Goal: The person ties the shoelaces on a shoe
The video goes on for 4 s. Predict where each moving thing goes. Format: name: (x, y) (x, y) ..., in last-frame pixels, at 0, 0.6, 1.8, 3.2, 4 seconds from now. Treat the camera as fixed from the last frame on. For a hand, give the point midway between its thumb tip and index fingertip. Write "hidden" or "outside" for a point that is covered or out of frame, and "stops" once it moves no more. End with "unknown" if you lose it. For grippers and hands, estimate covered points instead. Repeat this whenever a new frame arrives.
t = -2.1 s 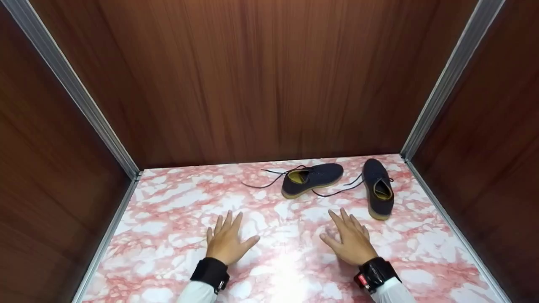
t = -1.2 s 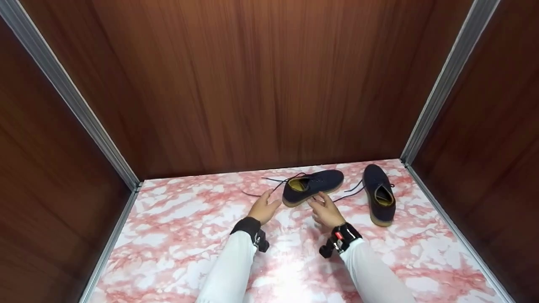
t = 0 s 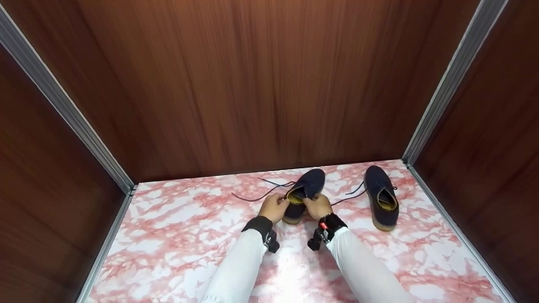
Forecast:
navy shoe with yellow lining: (305, 193) (283, 222) (270, 250) stops
dark shoelace: (282, 186) (262, 207) (244, 230) (252, 234) (279, 235)
left hand: (291, 196) (275, 231) (267, 259) (262, 242) (262, 232)
right hand: (312, 195) (297, 220) (288, 247) (286, 234) (299, 213)

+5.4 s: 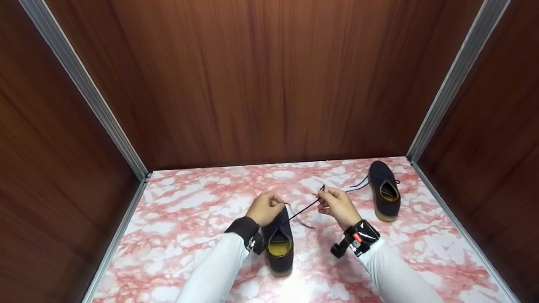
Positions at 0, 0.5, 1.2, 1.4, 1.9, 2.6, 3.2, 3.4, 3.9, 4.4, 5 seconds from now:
left hand: (288, 201) (282, 210) (294, 218) (291, 217) (286, 217) (286, 217) (287, 217) (287, 217) (287, 213) (280, 212) (278, 210)
right hand: (322, 192) (320, 194) (312, 187) (292, 180) (301, 185) (304, 203) (297, 215) (299, 219) (307, 220) (315, 217) (322, 214)

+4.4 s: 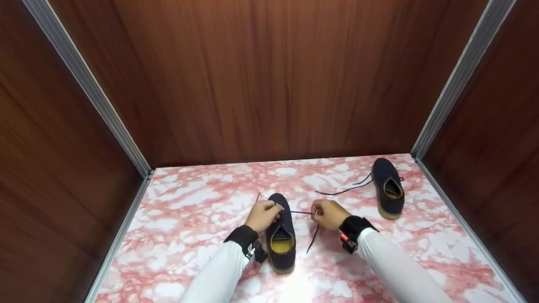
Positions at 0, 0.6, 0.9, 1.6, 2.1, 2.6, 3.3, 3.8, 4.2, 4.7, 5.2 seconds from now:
dark shoelace: (295, 212) (295, 211) (295, 208) (291, 203) (291, 200) (289, 202) (286, 209) (277, 216) (277, 219) (282, 218) (282, 217)
left hand: (283, 209) (280, 207) (280, 206) (276, 206) (275, 205) (277, 205) (276, 205) (273, 210) (273, 213) (275, 216) (275, 217)
right hand: (318, 214) (325, 212) (327, 208) (317, 201) (308, 205) (301, 213) (294, 220) (289, 224) (291, 226) (303, 221) (301, 202)

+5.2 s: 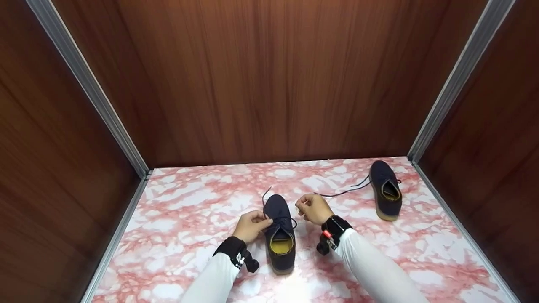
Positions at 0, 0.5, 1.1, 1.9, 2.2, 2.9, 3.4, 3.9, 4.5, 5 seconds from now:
left hand: (274, 218) (275, 219) (276, 219) (275, 220) (275, 219) (275, 219) (276, 213) (273, 206) (267, 196) (264, 195)
right hand: (300, 203) (290, 208) (286, 209) (283, 210) (287, 196) (310, 174) (308, 186) (310, 186) (304, 194) (301, 193)

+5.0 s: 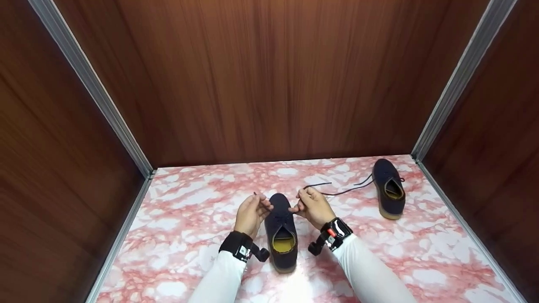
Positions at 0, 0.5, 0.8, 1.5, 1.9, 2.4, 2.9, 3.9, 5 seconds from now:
left hand: (266, 194) (265, 196) (264, 197) (263, 201) (262, 205) (260, 211) (260, 210) (266, 213) (266, 218)
right hand: (303, 191) (309, 189) (312, 188) (321, 187) (329, 188) (331, 194) (327, 196) (322, 196) (317, 185)

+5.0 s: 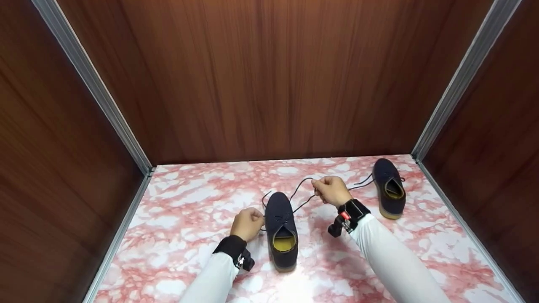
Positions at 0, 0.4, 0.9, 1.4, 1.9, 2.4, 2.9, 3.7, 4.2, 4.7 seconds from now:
dark shoelace: (287, 216) (288, 214) (265, 212) stops
right hand: (318, 183) (299, 175) (285, 186) (282, 214) (278, 227) (280, 226) (284, 219) (285, 217) (286, 215) (287, 212)

